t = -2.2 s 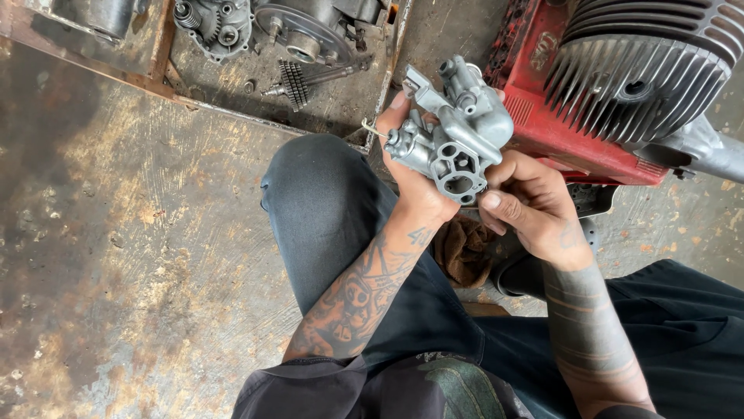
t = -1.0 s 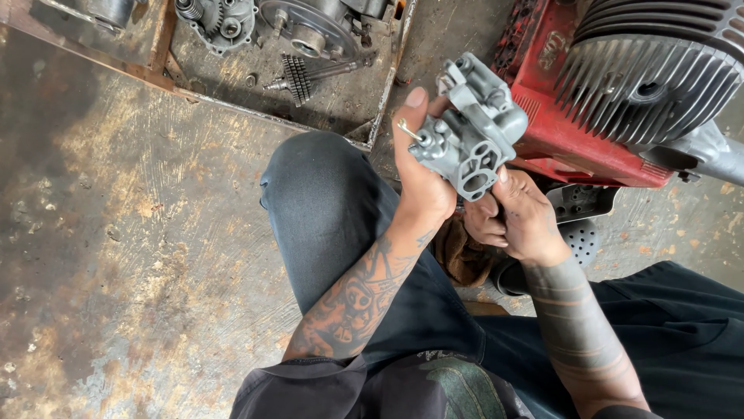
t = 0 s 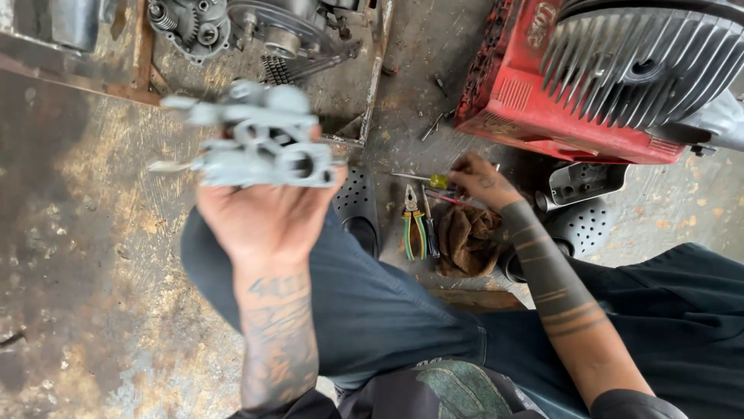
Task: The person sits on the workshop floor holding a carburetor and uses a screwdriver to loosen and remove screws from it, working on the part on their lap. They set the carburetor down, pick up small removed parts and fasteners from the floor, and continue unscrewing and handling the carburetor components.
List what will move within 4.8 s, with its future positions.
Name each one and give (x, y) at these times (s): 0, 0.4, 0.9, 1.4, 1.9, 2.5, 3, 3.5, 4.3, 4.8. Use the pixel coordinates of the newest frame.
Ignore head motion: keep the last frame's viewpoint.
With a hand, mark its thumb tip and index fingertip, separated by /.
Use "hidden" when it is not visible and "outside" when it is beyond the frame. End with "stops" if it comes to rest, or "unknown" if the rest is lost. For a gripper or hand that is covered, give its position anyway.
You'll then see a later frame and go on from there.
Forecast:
silver carburetor: (258, 137) (57, 262) (213, 222) (313, 228) (346, 214) (349, 214) (317, 202) (316, 197) (314, 205) (314, 205)
long thin metal screw: (431, 129) (431, 129) (431, 129) (431, 129) (431, 129) (431, 129) (420, 150) (430, 148) (368, 153) (329, 179)
small dark bolt: hidden hidden hidden hidden hidden hidden hidden hidden (445, 186) (466, 208)
left hand: (223, 143)/(251, 85) (40, 238)/(91, 186) (191, 183)/(209, 170) (312, 197)/(303, 183) (335, 188)/(317, 170) (333, 192)/(316, 174) (296, 183)/(278, 166) (296, 187)/(273, 168) (380, 158)/(380, 157) (340, 186)/(335, 178)
right hand: (453, 177)/(455, 176) (438, 183)/(444, 177) (455, 154)/(458, 119) (452, 161)/(447, 140) (449, 150)/(446, 147) (446, 163)/(447, 153) (450, 161)/(440, 148) (443, 157)/(441, 149) (394, 162)/(392, 156) (429, 187)/(425, 176)

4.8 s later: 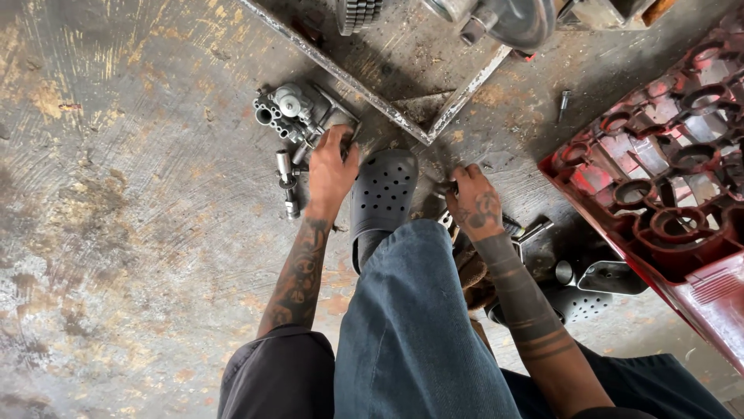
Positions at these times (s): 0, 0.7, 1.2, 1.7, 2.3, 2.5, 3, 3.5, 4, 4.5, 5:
silver carburetor: (287, 111) (287, 111) (287, 111) (287, 111) (287, 111) (287, 111) (287, 111) (287, 111) (292, 123) stops
short steel bolt: (564, 104) (564, 104) (522, 119) (479, 134) (493, 165) (497, 169) (412, 151) (246, 113) (232, 105) (233, 109) hidden
small dark bolt: (449, 186) (386, 155) hidden hidden (367, 138) (363, 147) (346, 148) stops
left hand: (351, 145)/(349, 130) (374, 167)/(374, 142) (352, 154)/(356, 133) (404, 154)/(399, 126) (387, 153)/(384, 140) (366, 156)/(362, 143) (337, 161)/(325, 139) (245, 132)/(223, 118) (252, 115)/(243, 100) stops
right hand: (451, 193)/(454, 180) (391, 159)/(387, 151) (530, 126)/(559, 88) (461, 134)/(472, 122) (491, 172)/(494, 159) (495, 174)/(498, 166) (405, 156)/(403, 145) (253, 110)/(248, 104) (238, 97)/(231, 94) (239, 102)/(234, 101) (241, 106)/(226, 100)

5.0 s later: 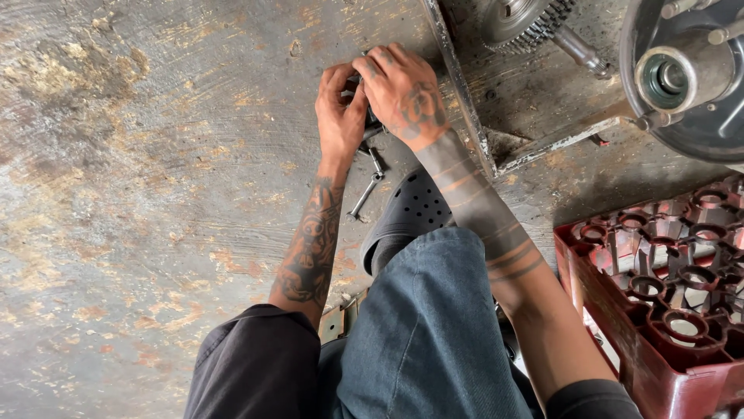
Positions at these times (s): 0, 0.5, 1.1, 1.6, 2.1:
left hand: (366, 84)/(361, 68) (366, 83)/(362, 63) (371, 97)/(360, 65) (369, 101)/(362, 67) (369, 104)/(361, 70)
right hand: (366, 75)/(360, 62) (368, 76)/(361, 66) (361, 59)/(369, 54) (361, 69)/(371, 40) (350, 72)/(367, 48)

